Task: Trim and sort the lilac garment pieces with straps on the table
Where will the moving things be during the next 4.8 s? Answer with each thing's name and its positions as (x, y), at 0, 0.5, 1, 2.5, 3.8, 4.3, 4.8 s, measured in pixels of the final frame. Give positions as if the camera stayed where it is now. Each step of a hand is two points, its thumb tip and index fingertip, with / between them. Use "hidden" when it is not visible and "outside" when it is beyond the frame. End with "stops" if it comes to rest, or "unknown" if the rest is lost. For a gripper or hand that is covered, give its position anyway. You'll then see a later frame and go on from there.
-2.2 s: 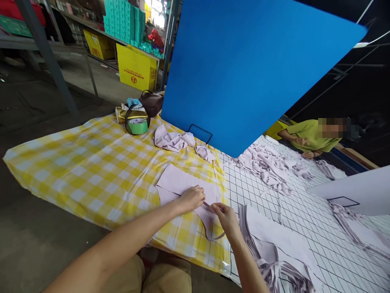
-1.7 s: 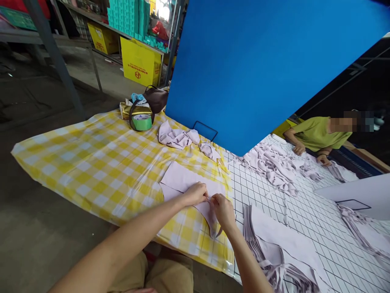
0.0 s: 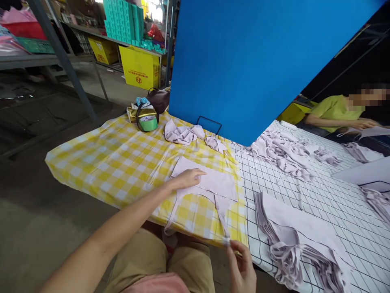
left hand: (199, 181)/(207, 175) (188, 192)/(192, 174) (188, 194)/(192, 175) (186, 196)/(184, 201) (192, 179)/(193, 181) stops
right hand: (225, 249)/(224, 244) (162, 245)/(156, 254) (181, 251)/(173, 240) (190, 203)/(191, 193) (200, 180)/(196, 184) (201, 180)/(196, 184) (197, 178)/(193, 181)

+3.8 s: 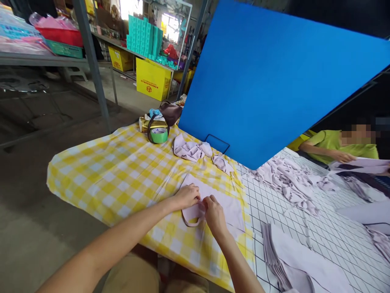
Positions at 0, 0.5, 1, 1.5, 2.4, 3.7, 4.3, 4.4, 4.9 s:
lilac camisole top with straps: (211, 202) (210, 199) (211, 197) (211, 206) (208, 202) (207, 203) (217, 199) (224, 188) (262, 155)
left hand: (198, 200)/(199, 203) (199, 200)/(199, 203) (198, 199)/(197, 202) (194, 201)/(198, 205) (224, 235)/(229, 221) (189, 182)/(188, 179) (197, 171)/(193, 170) (205, 164)/(199, 162) (237, 127)/(225, 124)
right hand: (207, 203)/(201, 207) (208, 202)/(202, 206) (204, 200)/(199, 203) (188, 251)/(190, 238) (234, 267)/(231, 273) (240, 203)/(238, 208) (253, 200)/(252, 207) (266, 195)/(265, 203) (325, 160)/(327, 170)

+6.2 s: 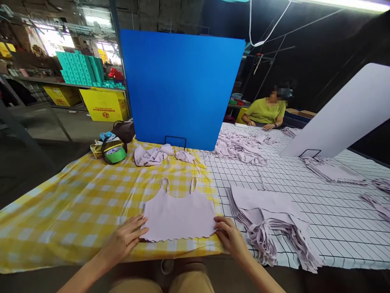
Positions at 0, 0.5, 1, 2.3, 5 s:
lilac camisole top with straps: (180, 216) (235, 222) (309, 233) (252, 198) (252, 198)
left hand: (138, 236)/(149, 232) (186, 206)/(188, 206) (258, 201)/(251, 210) (259, 208)/(254, 197) unknown
right hand: (219, 230)/(215, 232) (303, 214)/(297, 216) (382, 231)/(379, 237) (274, 200)/(272, 193) (231, 153)/(234, 153)

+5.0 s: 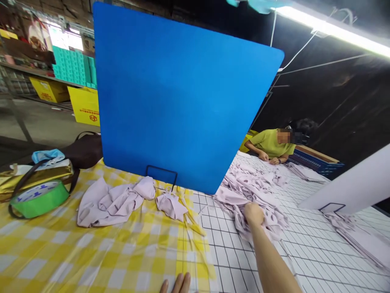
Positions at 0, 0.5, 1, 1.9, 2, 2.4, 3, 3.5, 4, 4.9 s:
bunch of crumpled lilac garments: (256, 215) (260, 224) (271, 225) outside outside outside outside outside outside outside
right hand: (236, 201)/(240, 199) (253, 224)/(265, 213) (282, 215)/(278, 211) outside/(57, 235) outside outside unknown

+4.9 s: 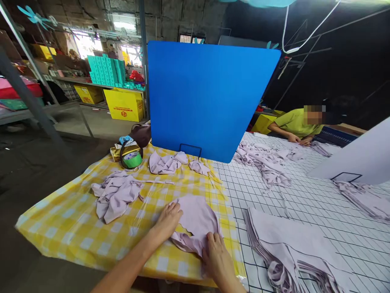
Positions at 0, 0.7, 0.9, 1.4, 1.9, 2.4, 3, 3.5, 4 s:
lilac camisole top with straps: (195, 221) (195, 227) (191, 229) (192, 227) (188, 226) (191, 235) (209, 199) (208, 242) (202, 243)
left hand: (176, 218)/(182, 216) (175, 205)/(177, 207) (167, 204)/(172, 202) (171, 211)/(177, 211) (164, 205)/(173, 200) (162, 205)/(169, 203) (146, 161)/(158, 155) (199, 218)/(206, 208) (203, 218)/(207, 220)
right hand: (209, 247)/(204, 240) (224, 227)/(224, 233) (220, 225)/(219, 225) (202, 242)/(196, 246) (207, 244)/(203, 248) (212, 252)/(214, 262) (270, 207)/(266, 201) (210, 195)/(213, 200) (204, 197)/(209, 202)

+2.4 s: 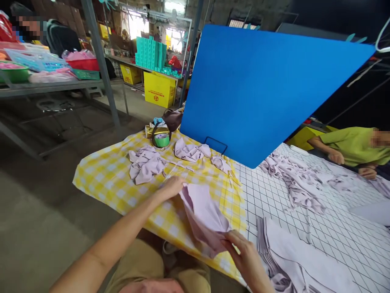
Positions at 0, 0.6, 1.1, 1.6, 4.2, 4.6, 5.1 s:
lilac camisole top with straps: (205, 217) (245, 192) (231, 233) (225, 230) (271, 265) (205, 213) (204, 200)
left hand: (182, 185)/(188, 186) (185, 141)/(196, 138) (221, 204)/(230, 198) (225, 205)/(227, 209) (192, 181)/(188, 180) (186, 186)/(189, 184) (184, 182)/(187, 171)
right hand: (223, 237)/(223, 246) (308, 214)/(302, 210) (238, 188)/(237, 194) (234, 186)/(234, 193) unknown

